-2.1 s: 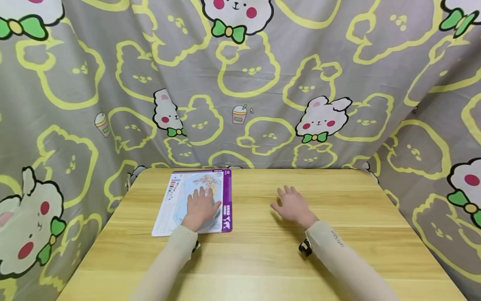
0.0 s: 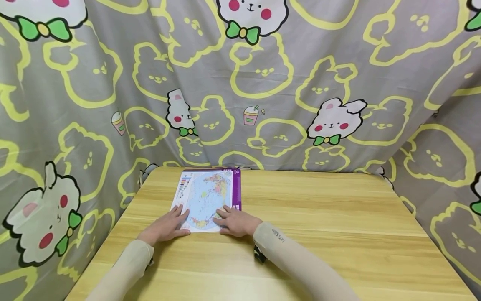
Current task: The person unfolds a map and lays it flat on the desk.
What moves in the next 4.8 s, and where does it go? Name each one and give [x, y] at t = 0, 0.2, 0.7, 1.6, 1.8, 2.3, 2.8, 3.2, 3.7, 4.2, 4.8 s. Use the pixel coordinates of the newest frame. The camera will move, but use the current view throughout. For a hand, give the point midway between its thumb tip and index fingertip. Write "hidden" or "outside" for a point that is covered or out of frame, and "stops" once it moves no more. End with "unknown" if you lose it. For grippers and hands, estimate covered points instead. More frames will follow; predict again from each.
foldable world map with purple border: [206, 199] [208, 200] [214, 201] [232, 203] [236, 204] [247, 205] [257, 206] [262, 206] stops
right hand: [215, 228] [217, 228] [224, 230] [241, 235] [246, 236] unknown

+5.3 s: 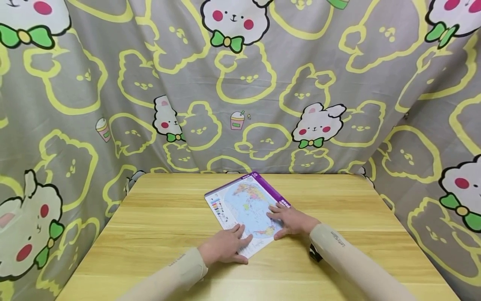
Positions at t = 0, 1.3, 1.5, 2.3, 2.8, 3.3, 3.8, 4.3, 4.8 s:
left hand: [251, 252] [251, 247] [238, 231] [218, 207] [219, 209] [217, 211] [217, 215] [217, 219] [218, 223]
right hand: [270, 228] [270, 228] [271, 230] [252, 254] [246, 258] [248, 256] [252, 254] [258, 250] [263, 245]

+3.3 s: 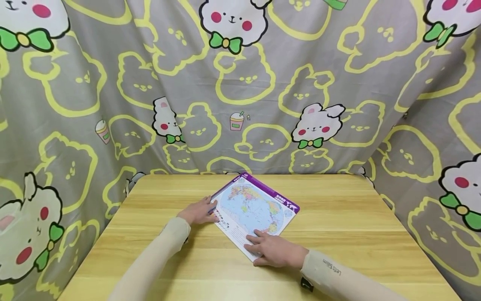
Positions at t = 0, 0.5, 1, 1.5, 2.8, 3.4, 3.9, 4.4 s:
left hand: [217, 212] [217, 216] [217, 220] [218, 224] [226, 236] [230, 240] [229, 237] [219, 209]
right hand: [248, 257] [252, 255] [258, 251] [263, 246] [273, 227] [275, 224] unknown

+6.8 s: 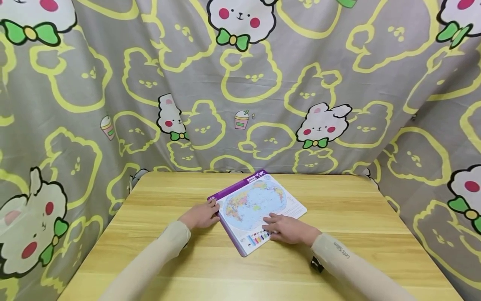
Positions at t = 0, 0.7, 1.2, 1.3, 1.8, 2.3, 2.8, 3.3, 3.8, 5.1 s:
left hand: [219, 214] [219, 222] [219, 225] [219, 226] [219, 231] [218, 227] [220, 220] [220, 221] [219, 223] [220, 232]
right hand: [266, 234] [267, 238] [267, 238] [267, 238] [269, 236] [265, 243] [261, 252] [262, 252] [264, 251] [266, 243]

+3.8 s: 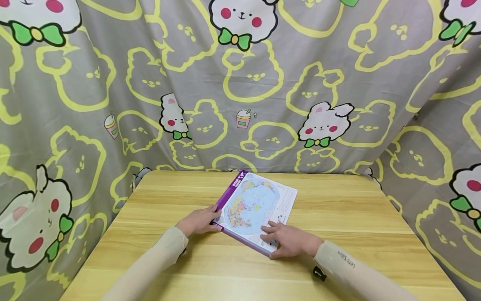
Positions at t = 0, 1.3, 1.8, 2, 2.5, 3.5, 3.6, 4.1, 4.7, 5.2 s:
foldable world map with purple border: [254, 210] [253, 207] [251, 206] [250, 205] stops
left hand: [221, 222] [221, 230] [222, 232] [223, 232] [222, 232] [223, 229] [222, 229] [217, 225] stops
right hand: [265, 250] [268, 241] [267, 236] [267, 234] [265, 231] [264, 228] [264, 228] [251, 228] [230, 229] [226, 230]

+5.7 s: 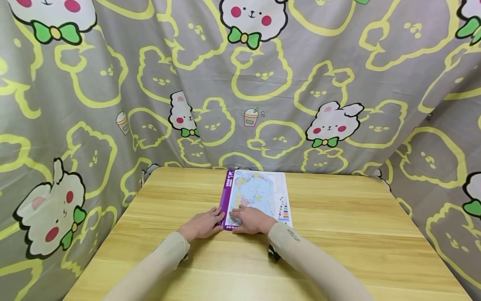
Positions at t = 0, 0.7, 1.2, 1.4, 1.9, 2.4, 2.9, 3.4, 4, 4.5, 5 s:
foldable world map with purple border: [256, 200] [256, 199] [256, 198] [257, 198] [259, 197] [267, 194] [271, 192] [279, 189] [286, 188] [291, 188] [290, 193]
left hand: [223, 222] [223, 222] [225, 221] [227, 221] [228, 222] [228, 222] [229, 222] [231, 221] [225, 221] [212, 221] unknown
right hand: [230, 224] [233, 216] [239, 208] [242, 205] [255, 198] [274, 195] [282, 191] [299, 189] [319, 191] [330, 195] [340, 204]

